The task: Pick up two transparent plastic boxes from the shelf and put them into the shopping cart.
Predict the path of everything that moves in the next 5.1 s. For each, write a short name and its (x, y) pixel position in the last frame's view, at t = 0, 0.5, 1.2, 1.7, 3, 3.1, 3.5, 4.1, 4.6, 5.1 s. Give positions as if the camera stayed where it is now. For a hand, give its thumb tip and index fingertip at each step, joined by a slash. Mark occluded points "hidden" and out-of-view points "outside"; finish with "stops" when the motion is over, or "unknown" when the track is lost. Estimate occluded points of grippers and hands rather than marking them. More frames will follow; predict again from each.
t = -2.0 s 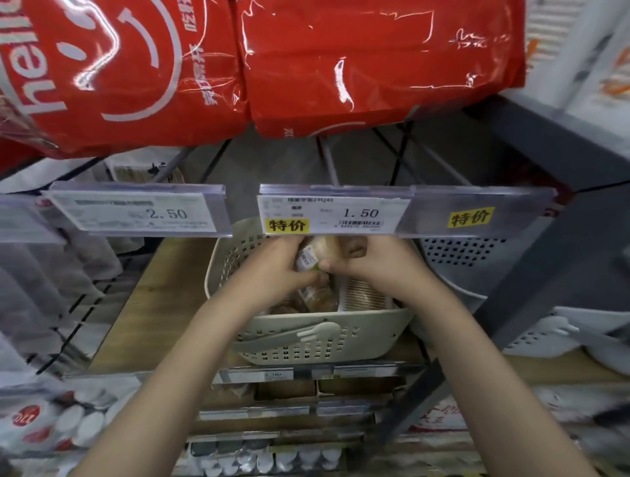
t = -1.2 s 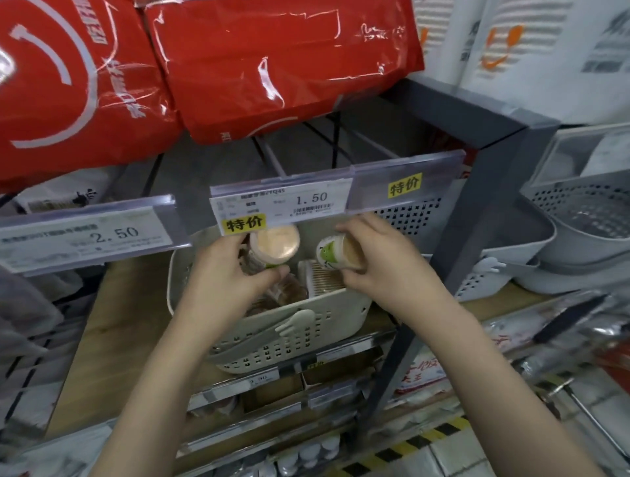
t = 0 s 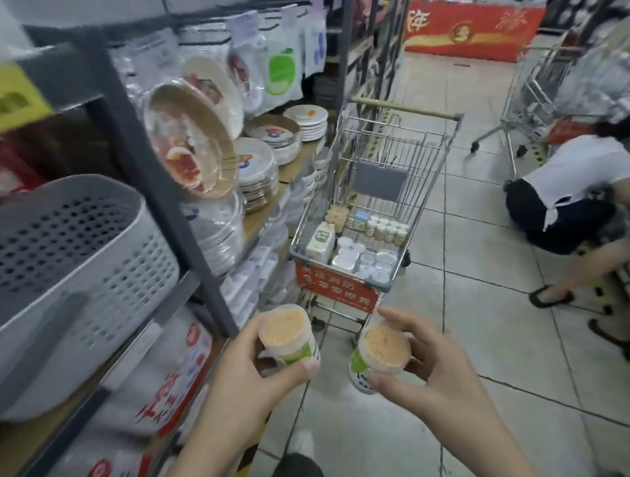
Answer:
clear toothpick jar with green label: (288, 335) (341, 196) (363, 175) (350, 203) (350, 221) stops
clear toothpick jar with green label: (379, 356) (388, 206) (397, 169) (366, 188) (350, 214) stops
left hand: (321, 364)/(305, 311) (357, 212)/(347, 192) (375, 180)/(362, 171) (357, 204)/(346, 199) (354, 228)/(347, 218) (353, 228)/(347, 218) (352, 229)/(346, 218) (347, 217)/(342, 210) (353, 204)/(350, 199) (341, 220)/(337, 210)
right hand: (362, 382)/(368, 316) (378, 229)/(385, 202) (393, 180)/(392, 167) (365, 194)/(366, 188) (353, 219)/(352, 214) (354, 219)/(352, 214) (356, 218)/(352, 213) (367, 213)/(366, 209) (383, 214)/(382, 211) (388, 232)/(380, 227)

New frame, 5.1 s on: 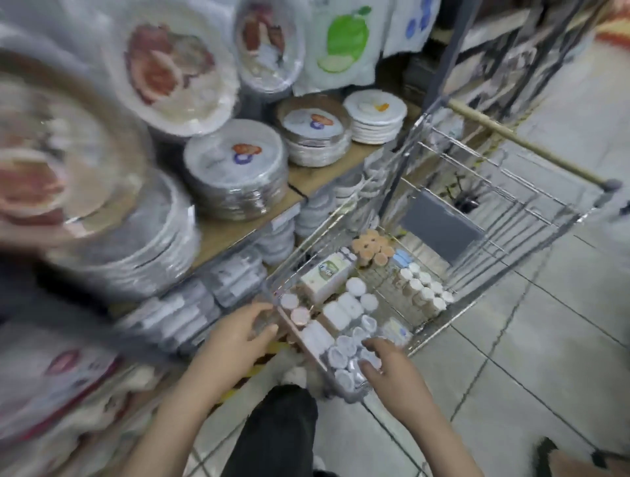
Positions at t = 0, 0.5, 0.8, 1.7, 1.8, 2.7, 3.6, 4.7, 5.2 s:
left hand: (278, 319)/(282, 299) outside unknown
right hand: (359, 355)/(358, 335) outside unknown

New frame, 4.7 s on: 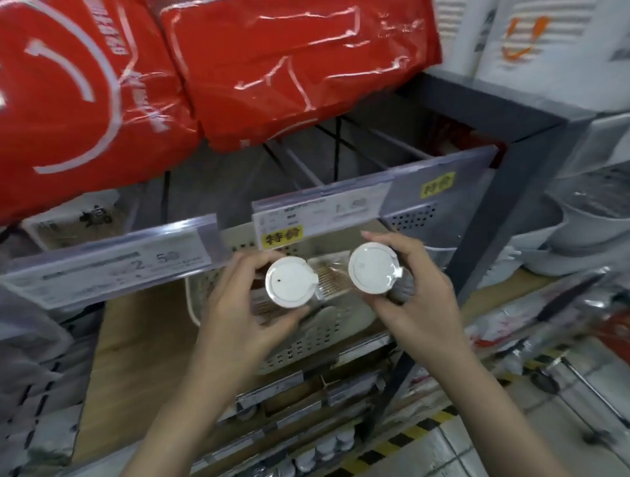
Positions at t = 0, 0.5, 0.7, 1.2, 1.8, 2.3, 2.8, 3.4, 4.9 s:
toothpick bottle with white lid: (291, 282) outside outside outside outside outside outside outside outside
toothpick bottle with white lid: (376, 269) outside outside outside outside outside outside outside outside
left hand: (321, 312)/(299, 261) outside outside outside outside outside outside outside outside
right hand: (361, 291)/(375, 242) outside outside outside outside outside outside outside outside

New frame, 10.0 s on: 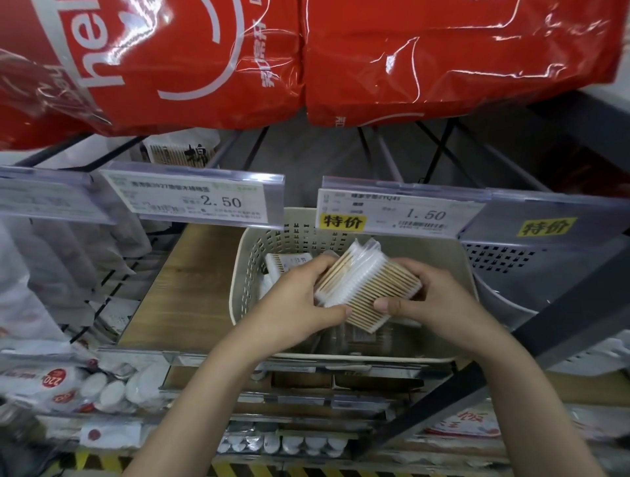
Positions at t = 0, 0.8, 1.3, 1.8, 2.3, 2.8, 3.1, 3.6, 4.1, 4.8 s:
bunch of cotton swab packs: (367, 283) (365, 288) (354, 292) (341, 253) (331, 231) (312, 210) (305, 213) (303, 211) (304, 203) (345, 274)
bunch of cotton swab packs: hidden hidden hidden (386, 298) (389, 291) (373, 276) (312, 275) (300, 283) (327, 270) (458, 320)
left hand: (353, 308)/(355, 270) (332, 273)/(319, 242) (338, 260)/(339, 251) (332, 241)/(331, 228) (320, 215)/(309, 198) (296, 196)/(293, 185) (282, 195)/(281, 191) (281, 196)/(282, 197) (289, 185)/(282, 186) (343, 298)/(330, 262)
right hand: (379, 308)/(370, 270) (390, 301)/(384, 272) (366, 305)/(364, 275) (377, 266)/(378, 240) (377, 298)/(377, 270) (363, 278)/(360, 246) (308, 259)/(306, 244) (288, 267)/(301, 264) (317, 257)/(327, 238) (478, 348)/(490, 312)

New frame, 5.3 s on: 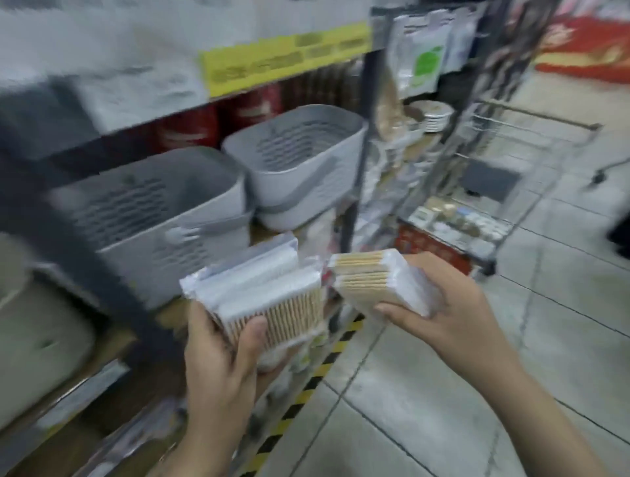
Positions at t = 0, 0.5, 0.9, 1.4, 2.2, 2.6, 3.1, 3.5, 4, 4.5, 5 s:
bunch of cotton swab packs: (261, 300) (413, 236) (435, 191) (438, 178) (430, 197) (432, 208) (440, 237) (436, 242) (434, 246) (434, 244) (439, 235)
bunch of cotton swab packs: (379, 282) (514, 265) (512, 231) (509, 203) (433, 239) (431, 244) stops
left hand: (253, 317)/(235, 279) (407, 224)/(400, 219) (429, 183)/(431, 181) (433, 169)/(432, 174) (429, 199)/(425, 194) (428, 212)/(427, 205) (433, 236)/(439, 229) (424, 238)/(433, 237) (429, 238)/(428, 242) (430, 235)/(428, 242) (426, 221)/(426, 226)
right hand: (372, 308)/(378, 268) (505, 267)/(519, 252) (507, 235)/(515, 225) (506, 206)/(512, 204) (431, 244)/(431, 240) (431, 248)/(429, 247) (448, 241)/(446, 245) (451, 240)/(442, 243) (443, 244)/(441, 252) (446, 243)/(442, 249) (466, 231)/(463, 239)

